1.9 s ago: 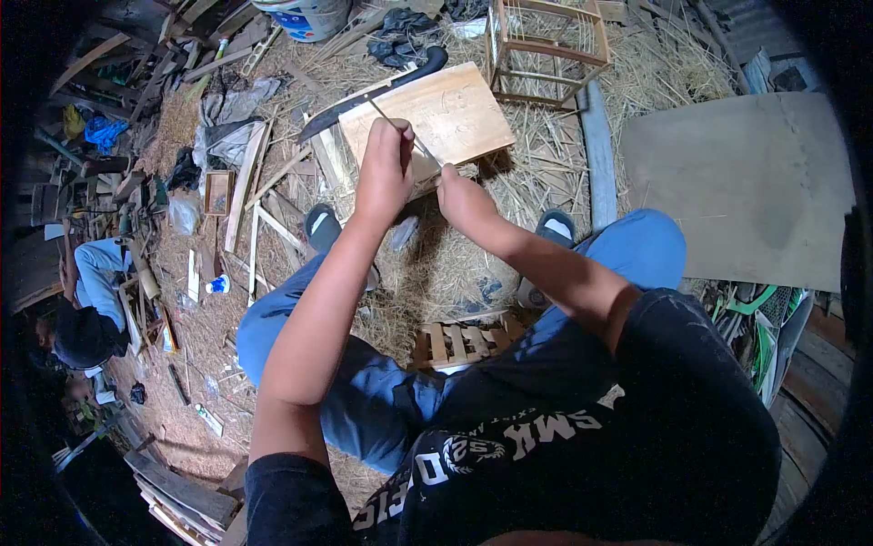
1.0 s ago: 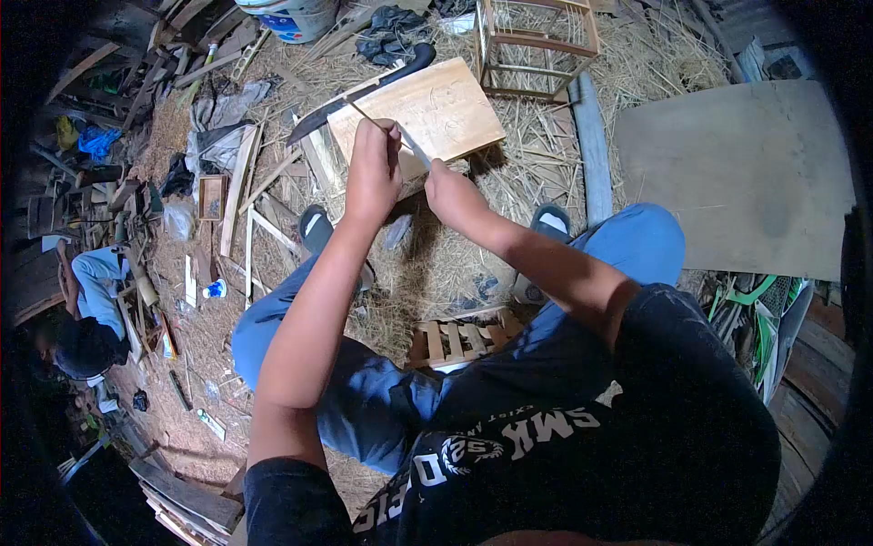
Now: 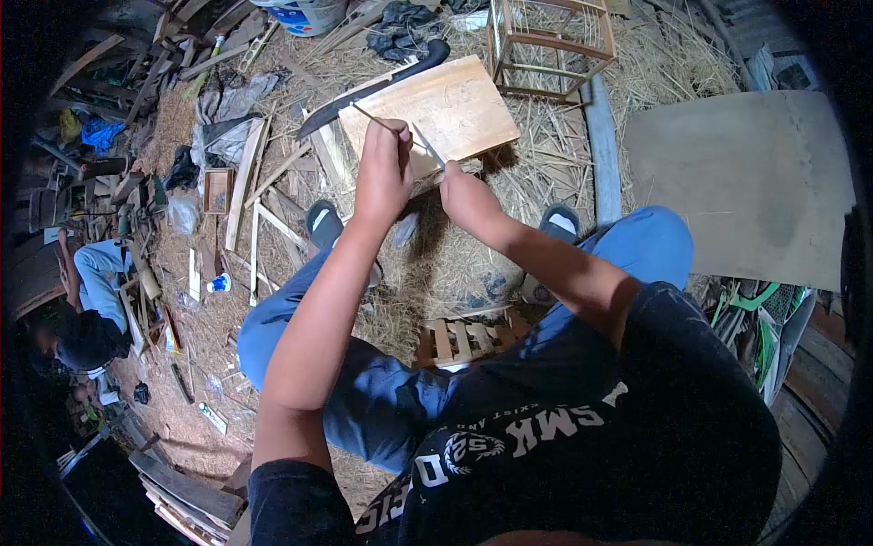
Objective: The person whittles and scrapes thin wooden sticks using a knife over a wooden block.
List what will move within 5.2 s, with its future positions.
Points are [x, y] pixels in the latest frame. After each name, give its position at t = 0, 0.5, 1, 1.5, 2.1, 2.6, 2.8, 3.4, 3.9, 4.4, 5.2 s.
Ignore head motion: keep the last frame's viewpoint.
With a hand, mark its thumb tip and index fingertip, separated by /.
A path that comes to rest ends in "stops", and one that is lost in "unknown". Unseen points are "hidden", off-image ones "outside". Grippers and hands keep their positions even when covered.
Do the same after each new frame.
thin wooden stick: [382, 123] [361, 142] [355, 140] [360, 144] [359, 138] [354, 139] [347, 142] [354, 143] [350, 143] [349, 147] [342, 123]
small knife with black handle: [439, 161] [426, 158] [424, 159] [424, 160] [443, 167] [435, 165] [426, 161] [434, 161] [437, 162] [438, 164] [549, 99]
left hand: [402, 146]/[405, 130] [394, 151]/[386, 143] [392, 152]/[383, 148] [385, 151]/[379, 148] [393, 150]/[385, 145] [393, 149]/[384, 145] [386, 150]/[378, 146] [388, 150]/[381, 147] [386, 151]/[377, 148] [385, 157]/[378, 156] [351, 121]/[313, 110]
right hand: [445, 179]/[453, 179] [435, 179]/[443, 177] [432, 178]/[439, 176] [439, 179]/[445, 178] [447, 178]/[452, 178] [434, 177]/[440, 178] [435, 179]/[441, 180] [441, 175]/[446, 176] [444, 175]/[446, 176] [440, 179]/[443, 182] [522, 104]/[521, 119]

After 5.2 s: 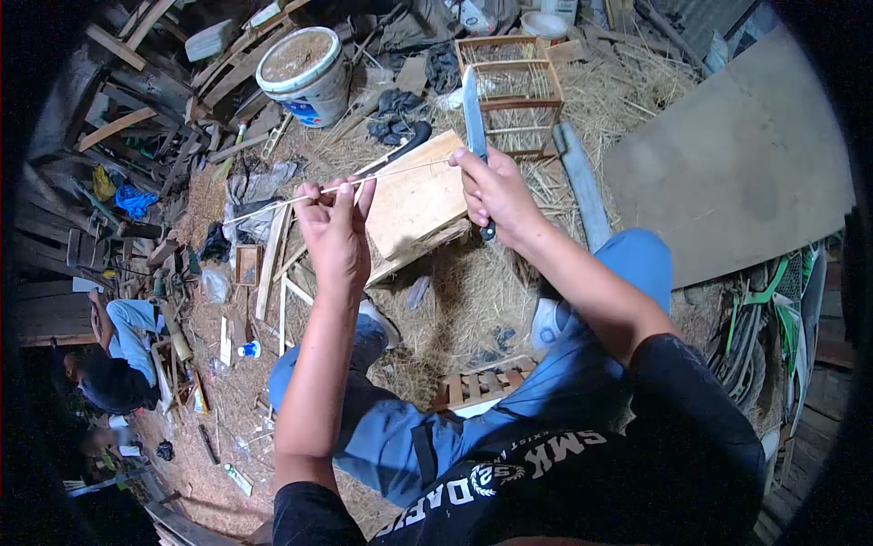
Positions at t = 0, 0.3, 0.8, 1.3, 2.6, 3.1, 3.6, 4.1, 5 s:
thin wooden stick: [338, 187] [339, 181] [366, 177] [374, 177] [414, 157] [416, 204] [375, 228] [350, 186] [350, 208]
small knife with black handle: [477, 147] [492, 139] [519, 132] [518, 139] [530, 135] [478, 160] [470, 180] [407, 231] [387, 253]
left hand: [344, 186]/[320, 180] [341, 182]/[315, 184] [359, 181]/[333, 173] [370, 180]/[347, 175] [371, 181]/[357, 170] [376, 233]/[377, 231] [340, 245]/[335, 247] [317, 194]/[316, 191] [319, 218]/[315, 214]
right hand: [458, 156]/[462, 168] [472, 152]/[468, 160] [498, 144]/[489, 152] [503, 142]/[496, 151] [504, 133]/[513, 146] [461, 173]/[470, 177] [471, 191]/[476, 190] [419, 248]/[407, 227] [396, 260]/[388, 242]

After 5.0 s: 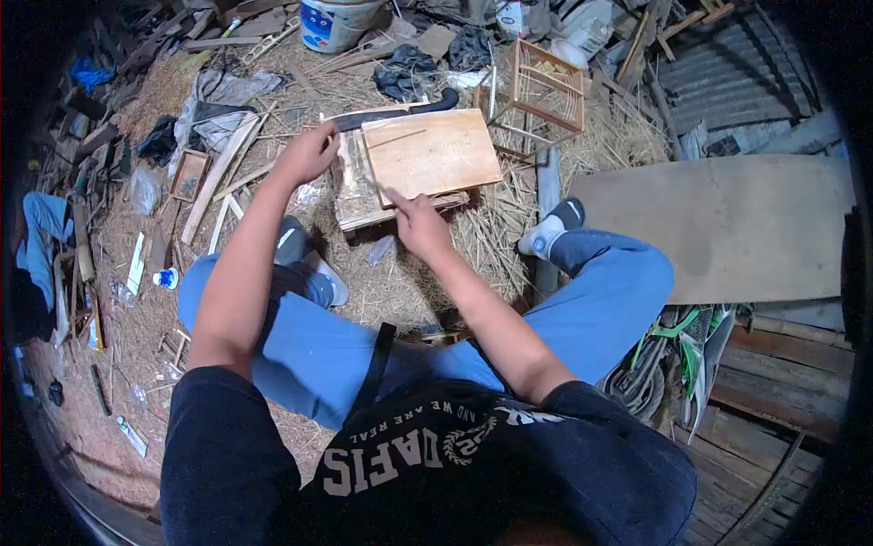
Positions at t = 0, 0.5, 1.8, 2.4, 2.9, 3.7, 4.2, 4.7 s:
thin wooden stick: [378, 142] [396, 176] [416, 184] stops
small knife with black handle: [397, 201] [473, 181] [460, 183] [444, 185] [437, 190] [453, 185] [440, 186] [429, 186]
left hand: [341, 139]/[333, 134] [355, 181]/[346, 183] [376, 194]/[374, 199] stops
right hand: [406, 210]/[401, 190] [473, 193]/[476, 185] [458, 186]/[456, 200] [446, 189]/[445, 205] [433, 196]/[434, 210] [451, 189]/[449, 203] [437, 192]/[435, 206] [430, 192]/[428, 207]

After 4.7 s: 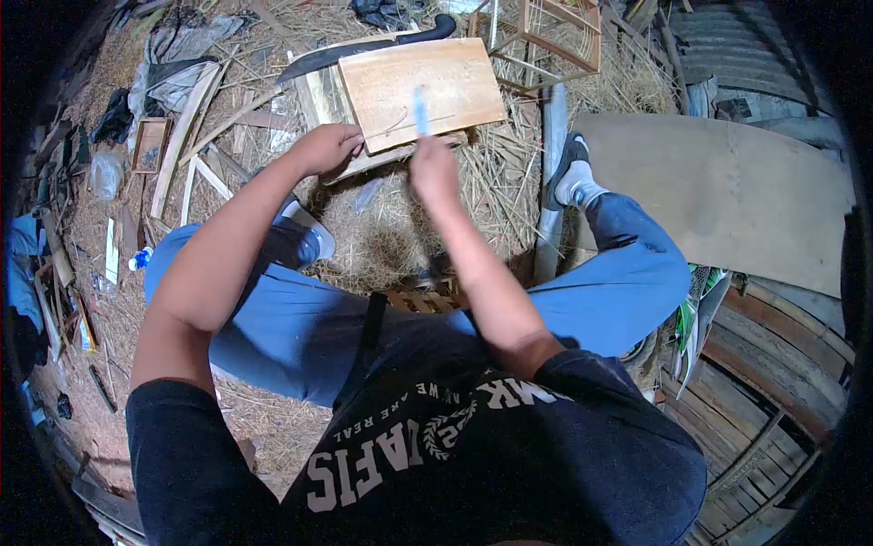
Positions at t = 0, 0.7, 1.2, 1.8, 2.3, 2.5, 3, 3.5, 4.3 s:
small knife with black handle: [423, 128] [398, 137] [412, 136] [449, 124] [441, 125] [431, 128] [454, 124] [454, 125] [394, 141]
right hand: [424, 136]/[422, 151] [404, 144]/[405, 158] [416, 142]/[416, 158] [451, 129]/[448, 144] [443, 132]/[439, 145] [434, 137]/[428, 153] [451, 131]/[446, 142] [451, 129]/[446, 145] [397, 146]/[397, 160]

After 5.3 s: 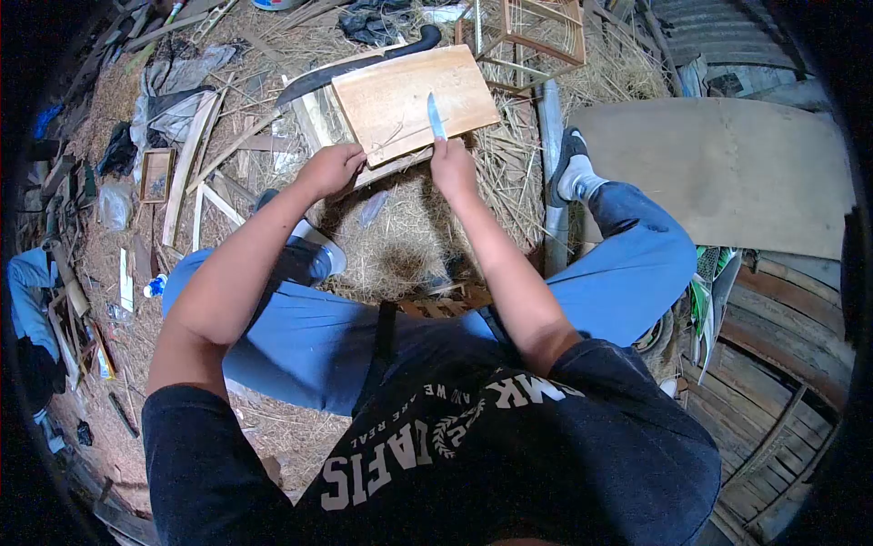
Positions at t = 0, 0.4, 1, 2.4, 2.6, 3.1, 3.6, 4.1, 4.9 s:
small knife with black handle: [439, 134] [407, 147] [450, 138] [395, 160] [381, 171] [420, 141] [397, 152] [438, 143] [390, 164]
left hand: [364, 155]/[357, 159] [363, 155]/[356, 158] [362, 158]/[359, 161] [355, 161]/[351, 169] [355, 160]/[352, 168] [358, 159]/[349, 169] [361, 161]/[354, 174] stops
right hand: [440, 137]/[441, 156] [411, 154]/[415, 170] [449, 140]/[445, 158] [395, 168]/[396, 189] [383, 176]/[388, 195] [419, 150]/[422, 170] [407, 155]/[410, 174] [440, 148]/[439, 173] [393, 165]/[397, 187]

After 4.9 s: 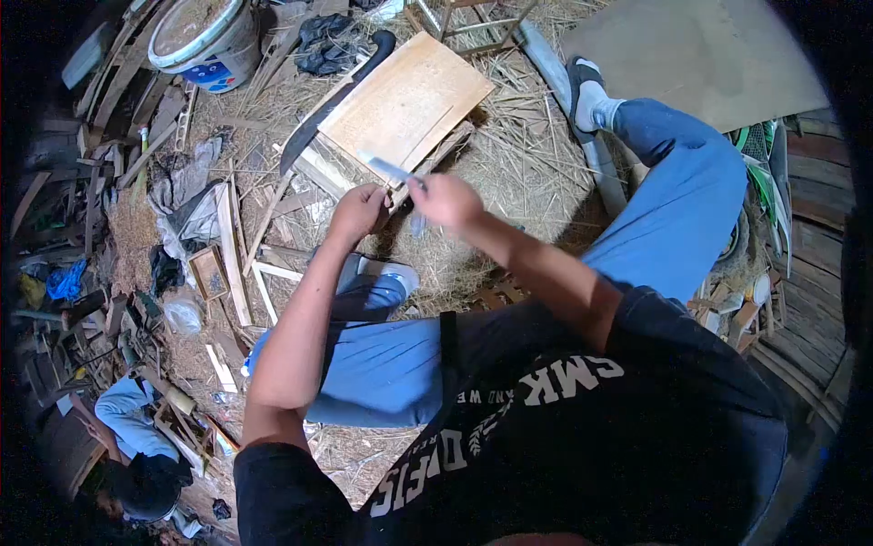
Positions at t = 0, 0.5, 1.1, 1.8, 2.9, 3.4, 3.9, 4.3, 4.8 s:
small knife with black handle: [409, 179] [450, 130] [421, 165] [414, 173] [425, 148] [417, 173] [415, 168] [413, 168] [442, 127]
right hand: [412, 179]/[427, 196] [448, 138]/[458, 158] [424, 172]/[438, 188] [416, 174]/[429, 190] [429, 159]/[440, 182] [425, 167]/[436, 185] [421, 169]/[442, 184] [420, 167]/[438, 185] [444, 134]/[456, 153]

